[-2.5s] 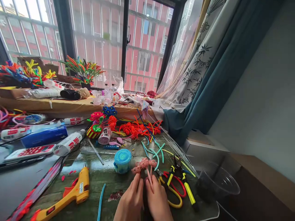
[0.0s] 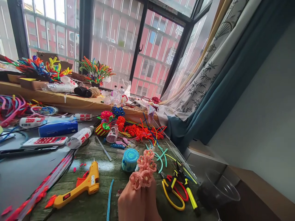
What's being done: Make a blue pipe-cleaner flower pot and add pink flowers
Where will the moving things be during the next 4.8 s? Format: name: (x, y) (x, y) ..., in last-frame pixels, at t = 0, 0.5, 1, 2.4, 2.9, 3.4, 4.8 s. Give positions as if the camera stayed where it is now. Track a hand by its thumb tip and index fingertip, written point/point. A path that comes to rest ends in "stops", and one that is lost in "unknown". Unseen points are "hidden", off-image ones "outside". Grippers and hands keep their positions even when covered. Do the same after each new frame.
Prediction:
bunch of pink pipe-cleaner flowers: (146, 165) (146, 166) (144, 163) (150, 167) (156, 168) (160, 170) hidden
single pink pipe-cleaner flower: hidden hidden hidden hidden (149, 187) (141, 183) (127, 140)
left hand: (139, 181)/(146, 172) (138, 182)/(144, 177) (134, 176)/(132, 168) (145, 188)/(151, 178) (144, 190)/(149, 182) (140, 187)/(144, 177) (132, 143)/(132, 149)

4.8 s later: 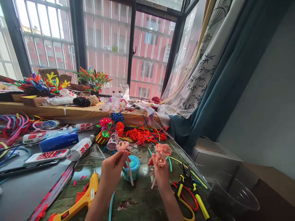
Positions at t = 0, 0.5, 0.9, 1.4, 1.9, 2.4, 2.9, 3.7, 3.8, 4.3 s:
bunch of pink pipe-cleaner flowers: hidden (152, 149) (150, 151) (150, 148) (150, 149) (147, 153) (144, 155) (142, 153) (140, 153) (141, 155)
single pink pipe-cleaner flower: (124, 149) (124, 143) (124, 144) (126, 138) (125, 137) (126, 137) (128, 137) (124, 137) (124, 138) (120, 143)
left hand: (128, 152)/(131, 158) (128, 145)/(130, 146) (127, 147)/(129, 148) (130, 145)/(132, 151) (130, 144)/(131, 151) (131, 143)/(130, 153) (130, 143)/(129, 155) (126, 145)/(125, 156) (126, 146)/(126, 157) (122, 150)/(122, 158)

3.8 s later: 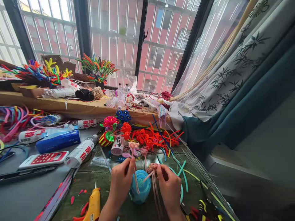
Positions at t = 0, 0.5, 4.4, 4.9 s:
single pink pipe-cleaner flower: (133, 148) (128, 151) (125, 171) (125, 171)
left hand: (135, 160)/(134, 174) (130, 161)/(129, 172) unknown
right hand: (158, 166)/(154, 171) (161, 170)/(158, 171) (159, 174)/(157, 177) (160, 174)/(156, 173)

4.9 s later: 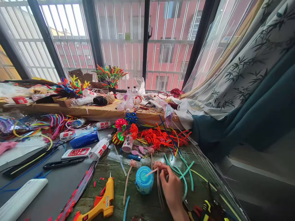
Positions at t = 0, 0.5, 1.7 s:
blue pipe-cleaner pot: (144, 180) (144, 180) (112, 152)
right hand: (164, 170)/(160, 170) (162, 174)/(155, 165) (157, 175)/(152, 173)

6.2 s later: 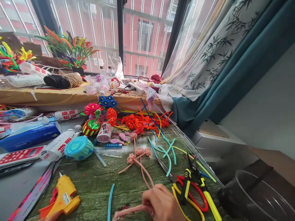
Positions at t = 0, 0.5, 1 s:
single pink pipe-cleaner flower: (124, 213) (186, 174) (189, 175)
right hand: (147, 201)/(146, 205) (191, 190)/(182, 187) (185, 193)/(183, 191)

